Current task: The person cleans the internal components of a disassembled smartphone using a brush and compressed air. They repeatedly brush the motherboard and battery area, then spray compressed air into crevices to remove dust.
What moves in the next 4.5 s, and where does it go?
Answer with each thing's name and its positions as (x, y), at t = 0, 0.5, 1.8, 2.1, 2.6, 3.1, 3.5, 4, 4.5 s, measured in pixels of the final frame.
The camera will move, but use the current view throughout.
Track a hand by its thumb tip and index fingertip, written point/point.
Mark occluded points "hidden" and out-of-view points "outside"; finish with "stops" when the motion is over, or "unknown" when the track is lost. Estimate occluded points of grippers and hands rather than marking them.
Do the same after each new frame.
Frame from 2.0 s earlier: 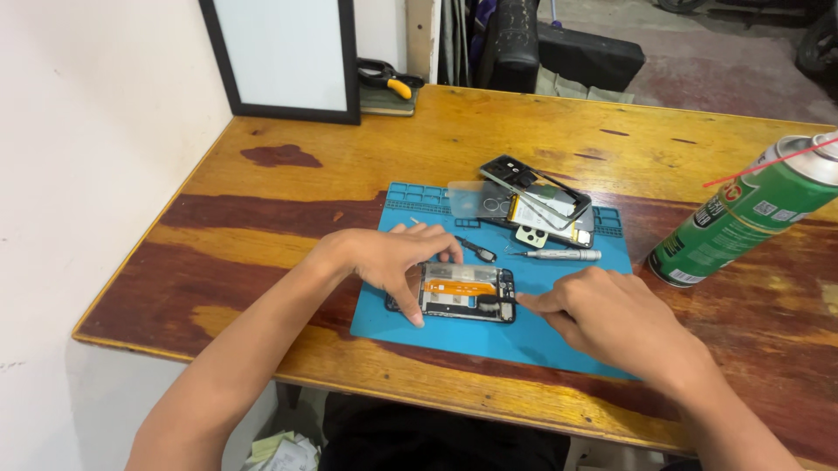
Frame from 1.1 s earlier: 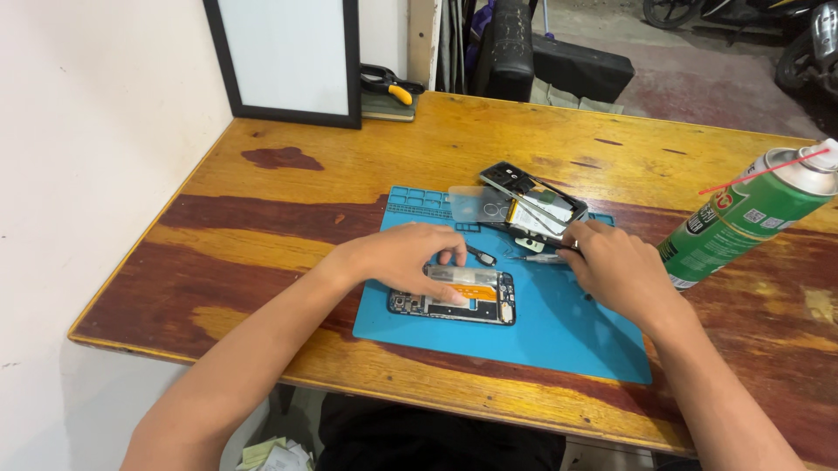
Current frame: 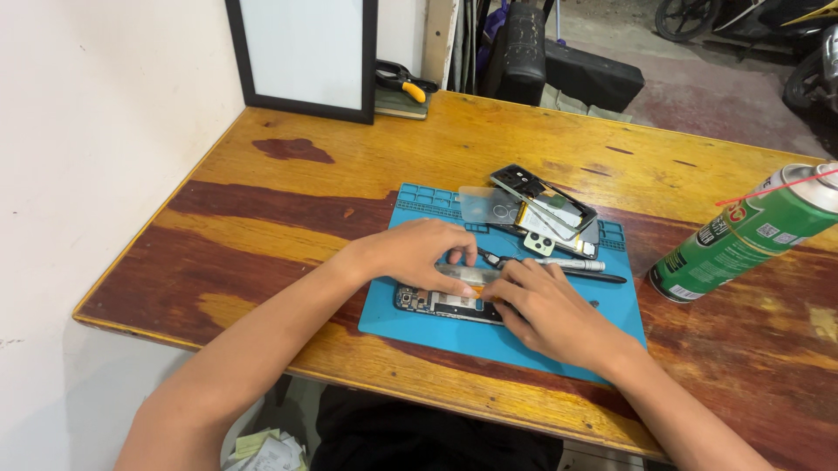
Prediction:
left hand: (465, 299)/(462, 264) (464, 302)/(465, 266) (465, 303)/(466, 267) (466, 302)/(466, 266) (498, 294)/(498, 283) (491, 272)/(490, 265) (474, 258)/(472, 250) (480, 273)/(475, 269) (490, 277)/(493, 270)
right hand: (502, 313)/(488, 299) (498, 311)/(494, 292) (506, 303)/(502, 291) (508, 295)/(503, 292) (507, 289)/(511, 284) (506, 294)/(504, 286) (493, 315)/(488, 305) (501, 304)/(500, 296) (507, 281)/(504, 279)

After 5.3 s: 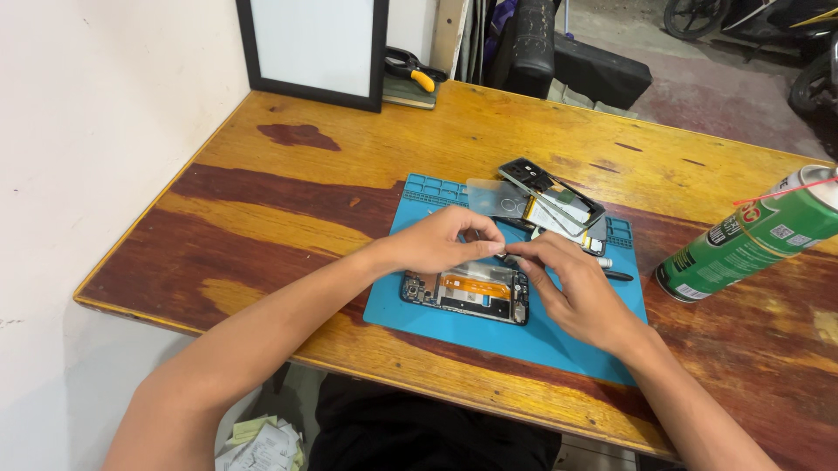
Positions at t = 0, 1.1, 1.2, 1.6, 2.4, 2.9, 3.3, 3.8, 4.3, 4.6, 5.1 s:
black cleaning brush: (611, 275) (611, 275) (611, 275) (611, 275) (611, 275) (611, 275) (611, 275) (591, 267) (577, 262) (578, 257) (599, 281)
left hand: (501, 249)/(505, 251) (502, 236)/(493, 242) (499, 234)/(493, 239) (495, 233)/(500, 233) (496, 236)/(474, 234) (494, 240)/(484, 237) (489, 259)/(480, 246) (486, 263)/(472, 253) (480, 288)/(481, 265) stops
right hand: (521, 266)/(509, 248) (526, 260)/(514, 229) (525, 263)/(512, 233) (513, 313)/(506, 303) (496, 310)/(495, 303) (497, 310)/(494, 305) (497, 307)/(493, 300) (524, 283)/(537, 279) (556, 272)/(555, 263) (551, 274)/(553, 264) (551, 304)/(543, 296)

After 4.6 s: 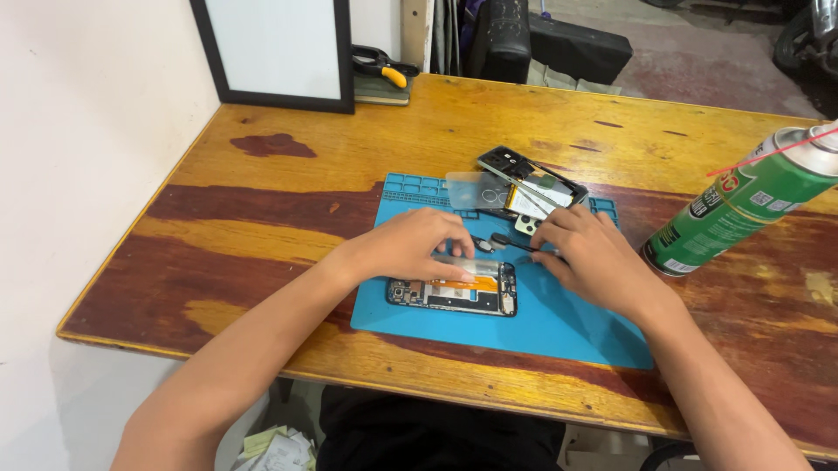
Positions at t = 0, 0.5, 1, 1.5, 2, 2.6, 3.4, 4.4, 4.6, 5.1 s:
black cleaning brush: (540, 250) (549, 277) (517, 299) (524, 299) (494, 300) (469, 303) (473, 299) (504, 305) (505, 302) (448, 309)
right hand: (537, 262)/(538, 251) (539, 292)/(529, 285) (497, 310)/(490, 307) (508, 307)/(498, 303) (506, 302)/(492, 299) (493, 307)/(484, 304) (484, 308)/(475, 301) (496, 314)/(485, 306) (508, 310)/(498, 308) (482, 314)/(472, 307)

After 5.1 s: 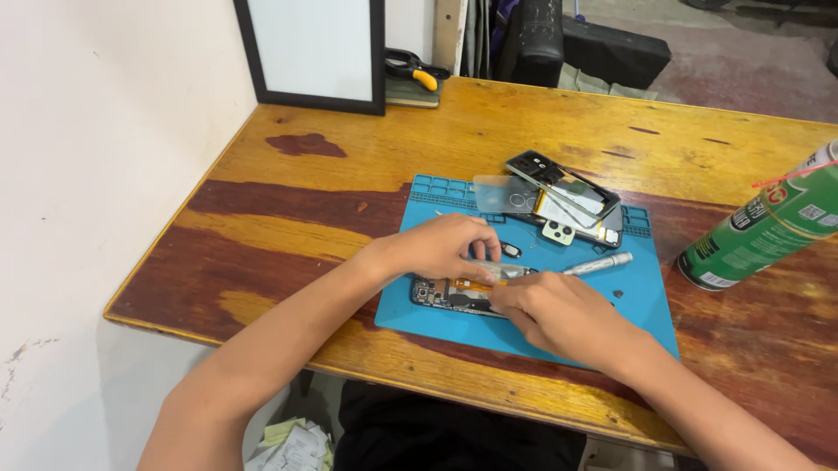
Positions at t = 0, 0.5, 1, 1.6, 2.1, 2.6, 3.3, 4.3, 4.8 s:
black cleaning brush: (486, 305) (520, 307) (551, 302) (515, 303) (506, 300) (515, 296) (560, 292) (552, 288) (568, 294)
right hand: (508, 316)/(498, 308) (515, 316)/(507, 309) (534, 315)/(524, 310) (514, 313)/(499, 302) (507, 310)/(499, 304) (509, 309)/(502, 301) (563, 304)/(559, 294) (551, 300)/(544, 291) (566, 304)/(559, 296)

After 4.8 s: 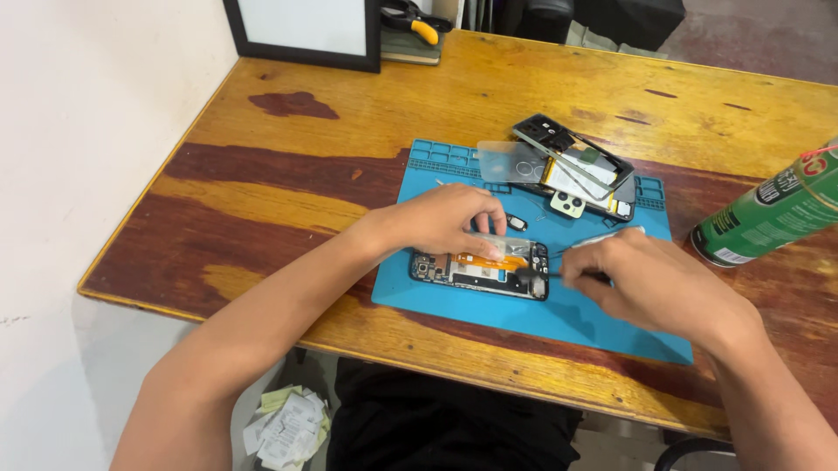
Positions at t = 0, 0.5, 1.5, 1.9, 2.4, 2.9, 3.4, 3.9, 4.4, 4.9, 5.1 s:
black cleaning brush: (576, 276) (580, 240) (556, 259) (501, 274) (509, 279) (508, 286) (512, 286) (522, 293) (500, 287) (494, 285) (546, 295)
left hand: (492, 258)/(493, 235) (496, 279)/(499, 262) (445, 293)/(466, 227) (431, 296)/(464, 234) (434, 298)/(469, 231) (438, 296)/(461, 242) (441, 297)/(467, 243) (438, 302)/(467, 243) (434, 303)/(469, 248) stops
right hand: (574, 286)/(566, 277) (570, 250)/(573, 241) (567, 274)/(537, 247) (524, 300)/(472, 268) (541, 304)/(481, 275) (534, 307)/(483, 282) (542, 305)/(492, 284) (558, 304)/(501, 287) (542, 307)/(488, 283) (534, 311)/(485, 287) (566, 305)/(527, 295)

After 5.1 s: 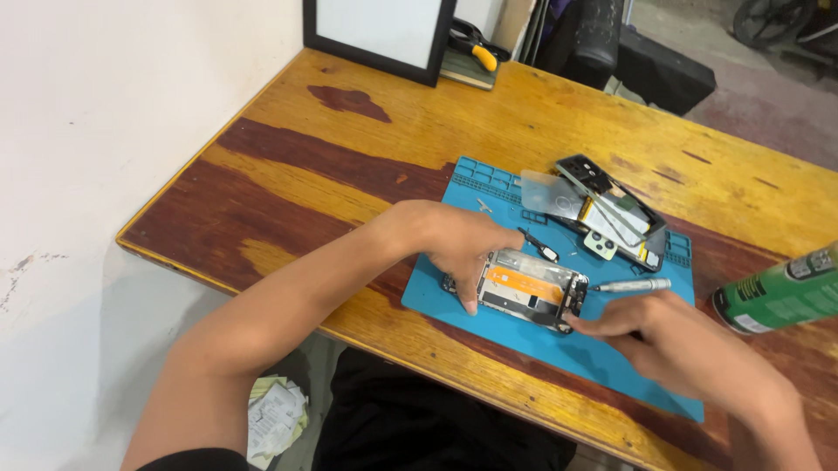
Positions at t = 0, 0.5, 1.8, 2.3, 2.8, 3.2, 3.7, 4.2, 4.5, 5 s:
black cleaning brush: (576, 324) (581, 326) (567, 262) (612, 253) (622, 284) (609, 284) (606, 277) (619, 271) (629, 270) (628, 272)
left hand: (463, 315)/(501, 262) (463, 316)/(503, 263) (462, 315)/(513, 257) (468, 314)/(500, 260) (482, 314)/(495, 261) (492, 308)/(504, 258) (550, 283)/(555, 241) (575, 251)/(565, 240) (559, 235)/(552, 225) (512, 222)/(513, 222)
right hand: (595, 338)/(558, 321) (582, 339)/(555, 319) (579, 287)/(556, 256) (612, 262)/(619, 258) (616, 274)/(642, 320) (594, 277)/(624, 317) (592, 270)/(606, 299) (598, 263)/(611, 294) (608, 258)/(620, 290) (603, 261)/(620, 291)

